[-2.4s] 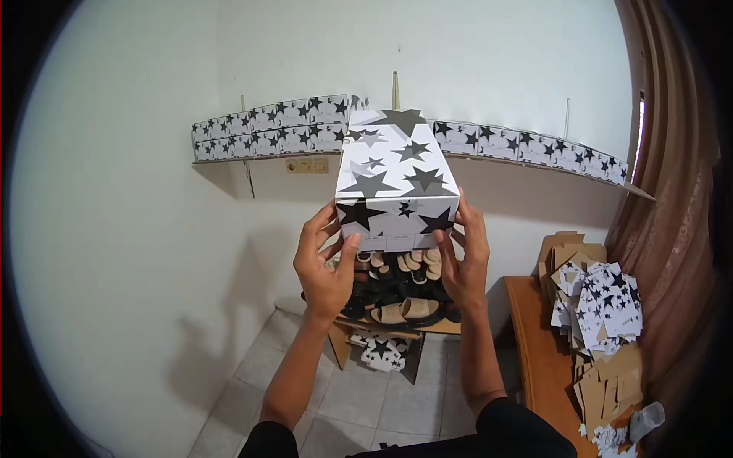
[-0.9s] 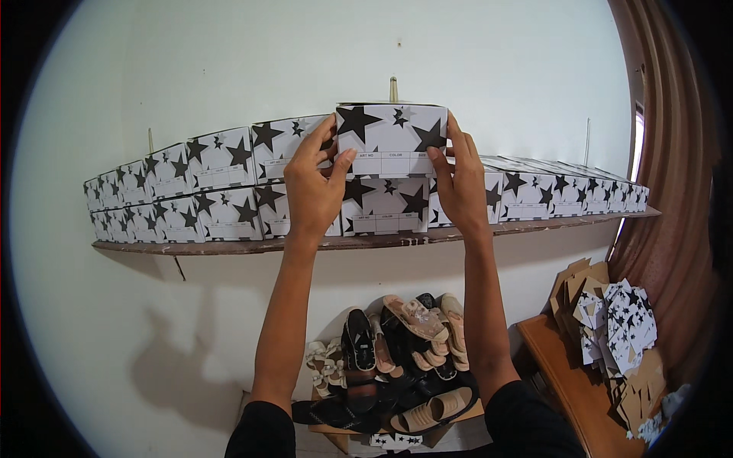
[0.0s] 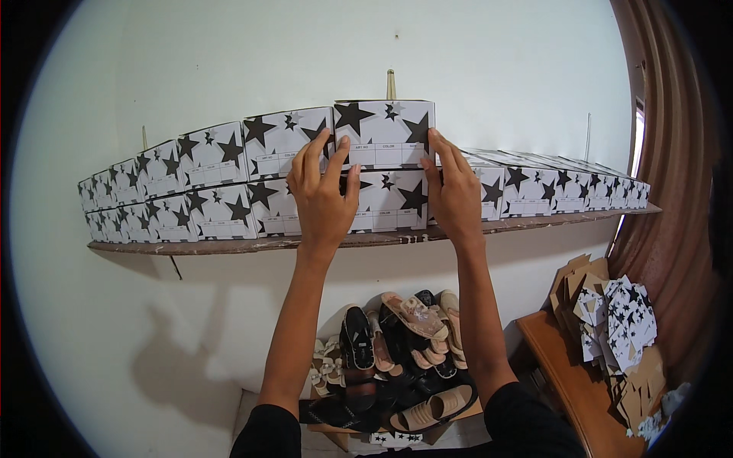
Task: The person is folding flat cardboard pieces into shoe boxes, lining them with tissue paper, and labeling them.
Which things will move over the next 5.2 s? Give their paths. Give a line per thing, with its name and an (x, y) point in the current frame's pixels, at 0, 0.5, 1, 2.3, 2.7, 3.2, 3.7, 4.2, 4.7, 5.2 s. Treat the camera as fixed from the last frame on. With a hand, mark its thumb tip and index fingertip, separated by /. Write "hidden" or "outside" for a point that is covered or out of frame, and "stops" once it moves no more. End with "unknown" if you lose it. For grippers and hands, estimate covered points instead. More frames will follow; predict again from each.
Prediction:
foldable star-patterned shoe box: (629, 319) (629, 319) (629, 319) (629, 319) (629, 319) (627, 317) (627, 319) (643, 297) (658, 297) (677, 357)
left hand: (356, 170)/(349, 144) (353, 217)/(337, 187) (403, 373)/(399, 352) (609, 380)/(607, 372) (614, 344)/(611, 340) (617, 339)/(614, 334) (622, 340)/(620, 334) (648, 308)/(639, 299) (649, 302)/(651, 300) (652, 346)/(655, 347)
right hand: (426, 161)/(432, 131) (421, 207)/(446, 160) (456, 366)/(474, 339) (624, 396)/(632, 389) (630, 363)/(637, 359) (625, 358)/(631, 356) (626, 360)/(629, 359) (642, 331)/(647, 321) (656, 339)/(662, 329) unknown

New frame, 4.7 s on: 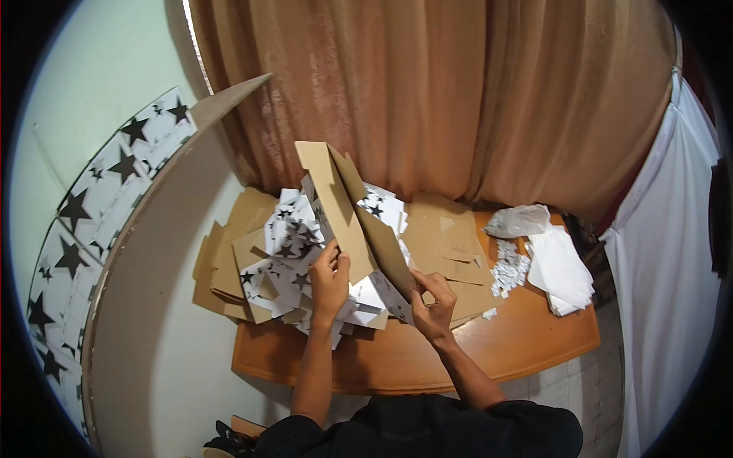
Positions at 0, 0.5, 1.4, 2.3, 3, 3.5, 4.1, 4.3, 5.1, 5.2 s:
foldable star-patterned shoe box: (355, 229) (492, 280) (564, 328) (534, 324) (534, 326) (537, 325) (540, 326) (544, 325) (534, 327) (535, 327)
left hand: (344, 252)/(346, 242) (419, 301)/(425, 288) (523, 340)/(522, 330) (517, 357)/(502, 329) (531, 354)/(515, 329) (531, 358)/(525, 330) (521, 352)/(527, 332) (525, 346)/(533, 330) (528, 349)/(533, 339) (528, 349)/(532, 339)
right hand: (414, 288)/(412, 271) (543, 297)/(550, 286) (587, 339)/(592, 329) (552, 329)/(554, 318) (531, 345)/(536, 322) (536, 330)/(549, 282) (545, 342)/(546, 340) (544, 368)/(544, 360) (533, 350)/(536, 346) (534, 349)/(537, 345)

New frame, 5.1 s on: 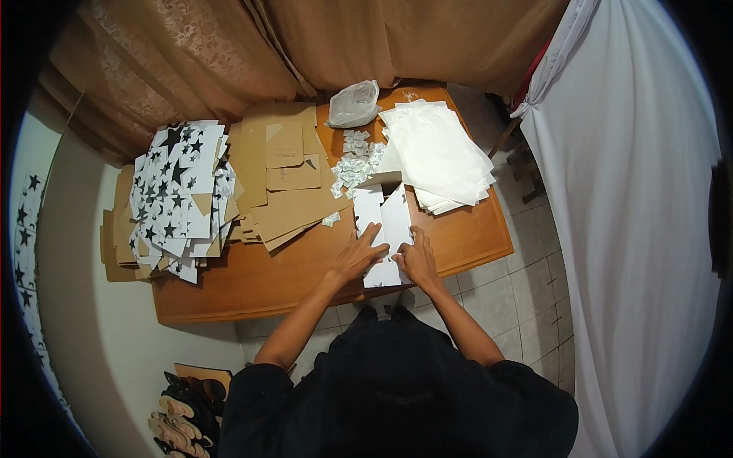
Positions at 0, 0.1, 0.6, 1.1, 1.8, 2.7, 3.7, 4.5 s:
left hand: (382, 261)/(386, 247) (382, 260)/(387, 247) (383, 260)/(391, 244) (381, 262)/(388, 229) (378, 248)/(383, 224) (383, 247)/(388, 222) (381, 250)/(385, 237) (389, 249)/(390, 237)
right hand: (394, 260)/(400, 254) (394, 260)/(401, 253) (389, 256)/(419, 224) (388, 194)/(383, 162) (392, 212)/(380, 202) (396, 213)/(406, 191) (394, 260)/(401, 248) (399, 259)/(409, 253)

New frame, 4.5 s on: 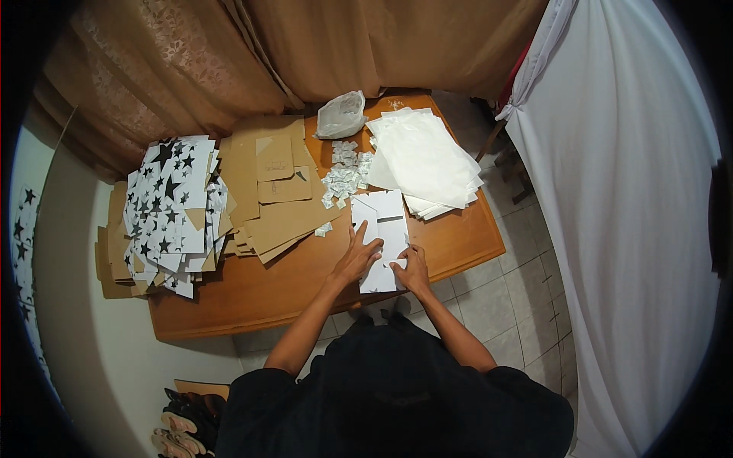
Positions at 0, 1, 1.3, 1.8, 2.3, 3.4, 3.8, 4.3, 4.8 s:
foldable star-patterned shoe box: (380, 240) (377, 236) (366, 227) (359, 190) (361, 211) (360, 230) (360, 231) (327, 242) (326, 236)
left hand: (381, 256)/(382, 244) (379, 248)/(355, 215) (366, 226)/(325, 199) (290, 203)/(292, 203) (310, 250)/(299, 230) (334, 277)/(322, 264) (330, 272)/(322, 263) (304, 287)/(295, 280) (322, 256)/(313, 244)
right hand: (392, 265)/(401, 259) (394, 262)/(411, 254) (392, 254)/(400, 239) (399, 235)/(401, 202) (402, 232)/(422, 198) (400, 261)/(408, 236) (403, 252)/(409, 238) (375, 259)/(378, 243) (393, 247)/(403, 227)

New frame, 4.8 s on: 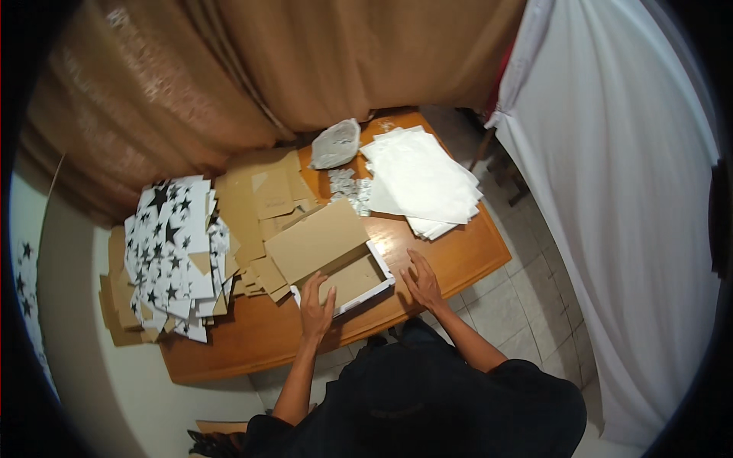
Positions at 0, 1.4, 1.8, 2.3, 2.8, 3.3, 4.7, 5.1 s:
foldable star-patterned shoe box: (334, 268) (332, 283) stops
white tissue paper sheet: hidden (418, 194) (412, 189) (392, 175) (346, 218) (328, 271) (344, 291) (350, 290)
left hand: (334, 290)/(324, 279) (394, 227)/(389, 233) (395, 218)/(393, 222) (369, 212)/(364, 213) (325, 272)/(315, 268) (292, 310)/(292, 310) (338, 305)/(325, 282) (341, 312)/(335, 285)
right hand: (403, 271)/(410, 251) (430, 192)/(431, 175) (431, 193)/(433, 181) (430, 193)/(434, 178) (398, 217)/(392, 217) (386, 253)/(387, 253) (359, 277)/(354, 268) (370, 277)/(359, 267)

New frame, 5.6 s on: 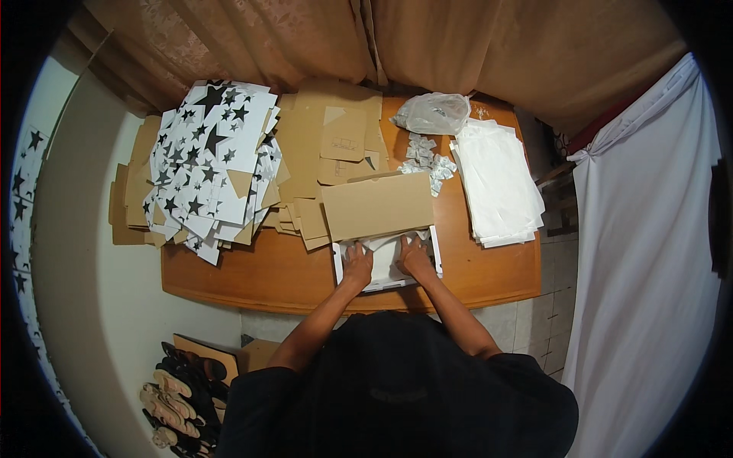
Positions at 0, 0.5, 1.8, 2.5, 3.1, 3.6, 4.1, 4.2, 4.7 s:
foldable star-patterned shoe box: (384, 237) (382, 237) (352, 247) (344, 241) stops
white tissue paper sheet: (386, 262) (389, 260) (347, 264) stops
small silica gel packet: hidden hidden hidden hidden (429, 192) (429, 190) (390, 221) (377, 233) hidden
left hand: (362, 270)/(366, 256) (368, 275)/(373, 255) (323, 260)/(310, 250) (425, 207)/(419, 198) (421, 197)/(427, 187) (427, 190)/(427, 185) (386, 220)/(384, 218) (375, 230)/(373, 228) (334, 244)/(330, 233)
right hand: (404, 257)/(406, 242) (407, 259)/(408, 243) (405, 239)/(412, 229) (440, 211)/(445, 203) (431, 200)/(434, 188) (436, 190)/(434, 189) (394, 216)/(394, 214) (381, 226)/(382, 226) (364, 235)/(359, 225)

